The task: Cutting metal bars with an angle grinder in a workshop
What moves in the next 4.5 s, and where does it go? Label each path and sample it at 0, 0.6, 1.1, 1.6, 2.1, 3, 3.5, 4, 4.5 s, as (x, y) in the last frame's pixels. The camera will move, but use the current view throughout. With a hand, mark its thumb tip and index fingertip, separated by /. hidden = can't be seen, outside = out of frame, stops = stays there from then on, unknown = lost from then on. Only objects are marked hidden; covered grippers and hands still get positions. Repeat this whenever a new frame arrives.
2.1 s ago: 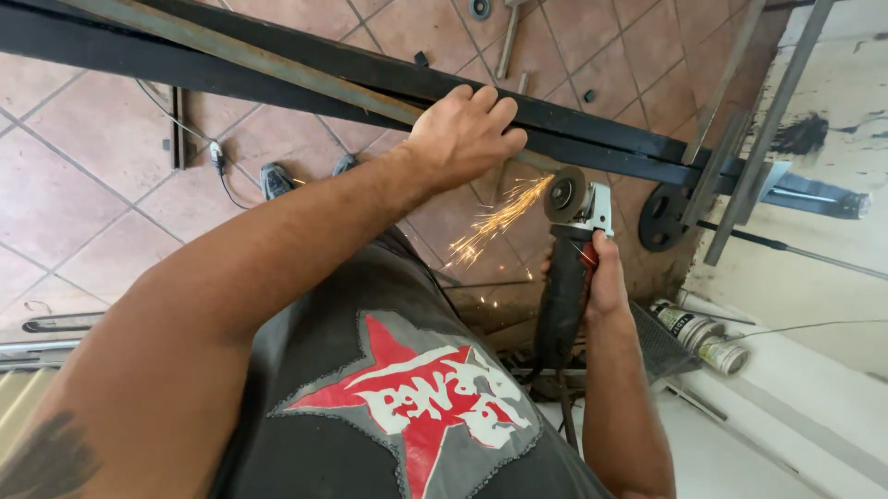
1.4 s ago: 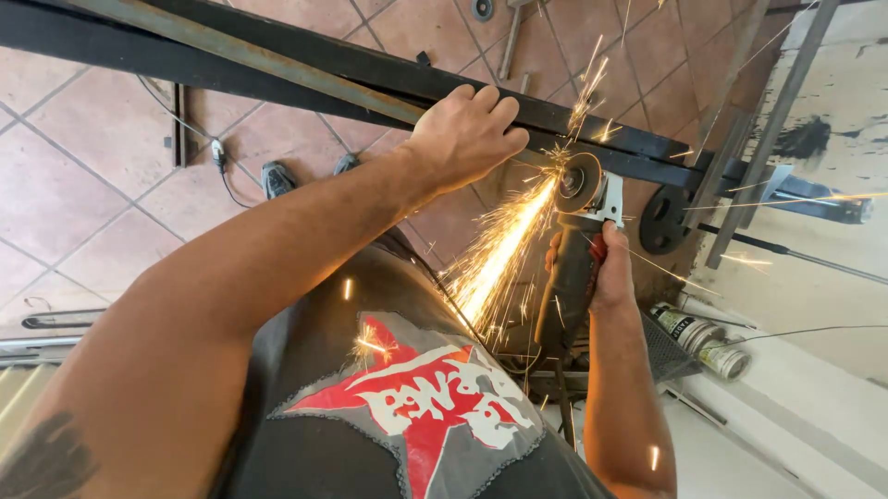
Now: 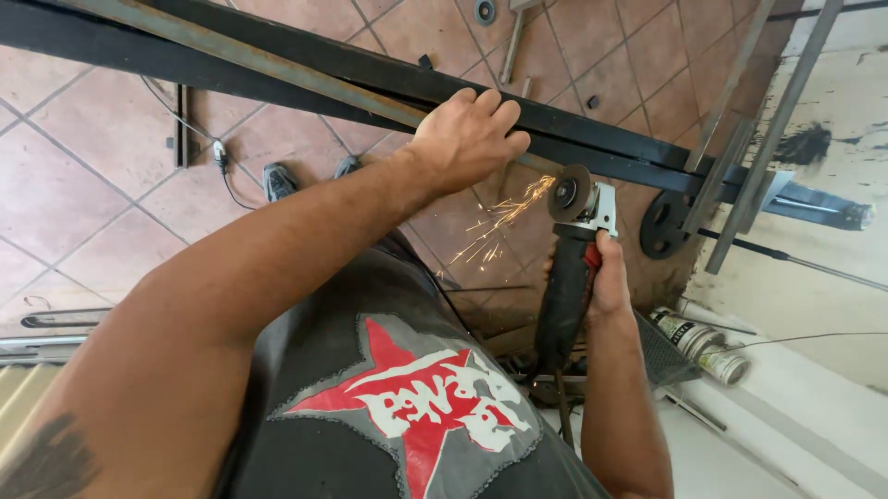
angle grinder: (572, 263) (574, 252) (554, 292) (542, 347) (578, 313) (572, 269) (571, 259) (568, 259) (556, 301)
rusty angle iron bar: (264, 62) (268, 65) (277, 65) (309, 67) (385, 72) (423, 72) (432, 85) (435, 91) (446, 71)
left hand: (497, 146)/(508, 139) (490, 150)/(508, 139) (494, 147)/(504, 140) (499, 139)/(498, 141) (535, 166)/(515, 158) (520, 171)/(514, 158) (518, 176)/(514, 157) (520, 172)/(513, 157) (511, 188)/(509, 165)
right hand: (602, 234)/(558, 240) (609, 223)/(558, 235) (586, 268)/(541, 264) (570, 337)/(536, 323) (575, 297)/(593, 273) (564, 300)/(590, 249) (565, 292)/(593, 239) (559, 292)/(588, 238) (541, 331)/(578, 291)

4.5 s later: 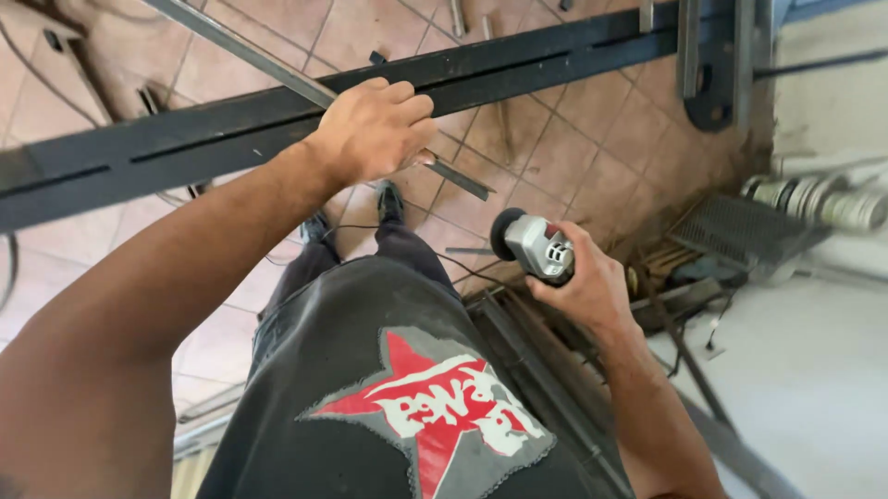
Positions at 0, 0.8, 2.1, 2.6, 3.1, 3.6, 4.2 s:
angle grinder: (537, 247) (510, 238) stops
rusty angle iron bar: (298, 83) (313, 89) (323, 90) stops
right hand: (534, 283)/(557, 226) (505, 274)/(530, 216) (509, 273)/(530, 208) (505, 274)/(526, 209) (512, 272)/(527, 210) stops

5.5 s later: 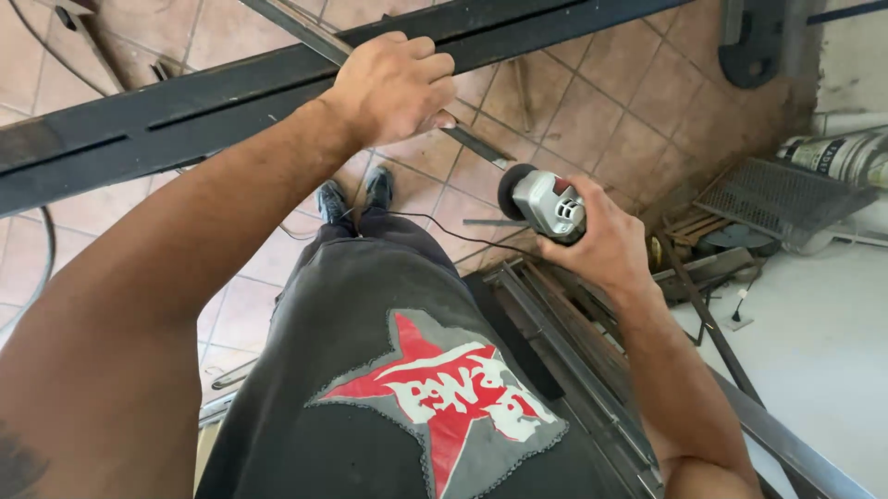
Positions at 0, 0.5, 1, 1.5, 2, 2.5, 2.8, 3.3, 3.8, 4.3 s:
angle grinder: (545, 202) (529, 200) (532, 199) (534, 199) (535, 198) (538, 194) (536, 195) (538, 195) (566, 175) (553, 197)
right hand: (545, 242)/(568, 180) (531, 239)/(546, 178) (532, 240)/(549, 180) (536, 240)/(555, 174) (534, 237)/(558, 170) (537, 233)/(556, 172) (536, 235)/(555, 173) (537, 234)/(557, 170) (562, 214)/(592, 149) (555, 237)/(573, 177)

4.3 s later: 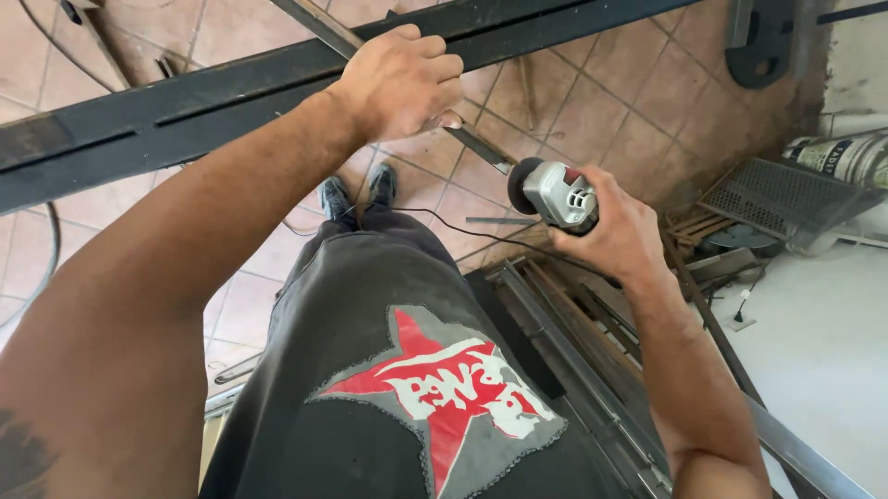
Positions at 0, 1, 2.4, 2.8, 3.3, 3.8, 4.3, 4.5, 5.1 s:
angle grinder: (556, 194) (543, 194) (545, 185) stops
right hand: (558, 234)/(577, 174) (544, 235)/(555, 173) (547, 226)/(564, 163) (544, 230)/(553, 167) (544, 222)/(560, 159) (554, 228)/(570, 166) (548, 224)/(561, 161) (550, 223)/(563, 162) (549, 227)/(558, 169)

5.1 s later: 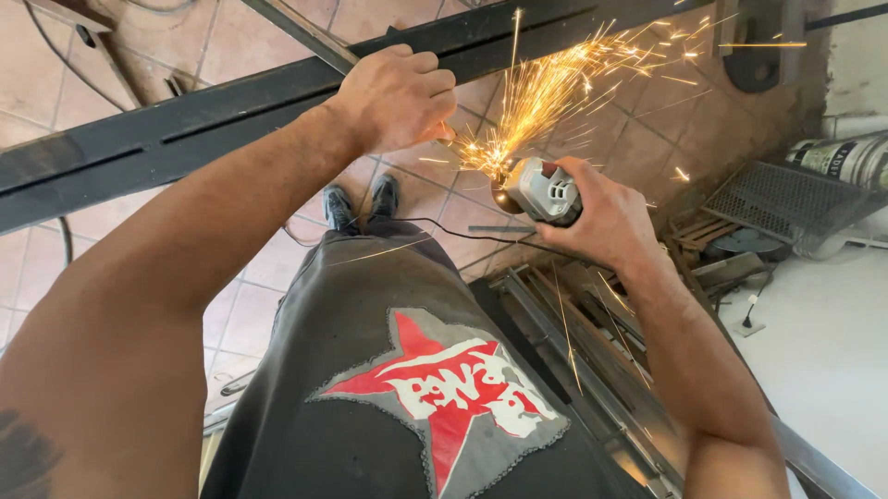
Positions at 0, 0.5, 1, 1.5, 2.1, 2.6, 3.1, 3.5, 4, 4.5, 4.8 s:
angle grinder: (541, 190) (541, 181) (570, 240) (562, 283) (633, 177) (675, 92) (610, 44) (498, 20) (543, 80) (660, 83) (702, 85)
rusty angle iron bar: (337, 57) (337, 56) (304, 39) (272, 56) (356, 62) (352, 68) outside outside outside hidden hidden
left hand: (446, 140)/(431, 108) (449, 131)/(436, 106) (444, 122)/(430, 99) (423, 69)/(407, 53) (476, 27)/(466, 18) (401, 50)/(388, 45) outside outside outside outside outside
right hand: (544, 230)/(551, 172) (545, 222)/(558, 161) (556, 242)/(590, 212) (563, 275)/(589, 248) (637, 163)/(640, 143) (708, 77)/(669, 50) (625, 31)/outside outside (567, 73)/(538, 36) (688, 81)/(652, 48) (730, 85)/(688, 55)

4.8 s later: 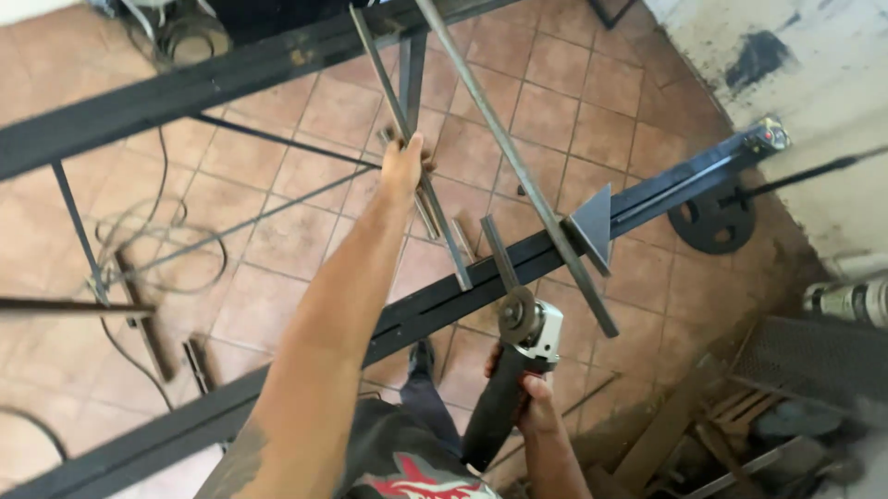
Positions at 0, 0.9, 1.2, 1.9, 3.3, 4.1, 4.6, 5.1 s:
angle grinder: (511, 374) (446, 470) outside (468, 463) (458, 443) (514, 443) (499, 454) (484, 442)
rusty angle iron bar: (411, 150) (187, 415) (183, 420) (182, 423) (221, 409) (217, 403) (223, 399) (253, 392)
left hand: (416, 136)/(419, 145) (231, 398)/(217, 402) (236, 395)/(220, 397) (239, 390)/(220, 394) (334, 346)/(316, 324) (357, 380)/(342, 375) (346, 357)/(342, 369) (348, 359)/(343, 372)
right hand: (525, 379)/(501, 343) (458, 476)/(452, 435) outside/(472, 481) (475, 470)/(464, 435) (461, 447)/(451, 423) (522, 421)/(509, 416) (509, 436)/(487, 429) (490, 430)/(474, 420)

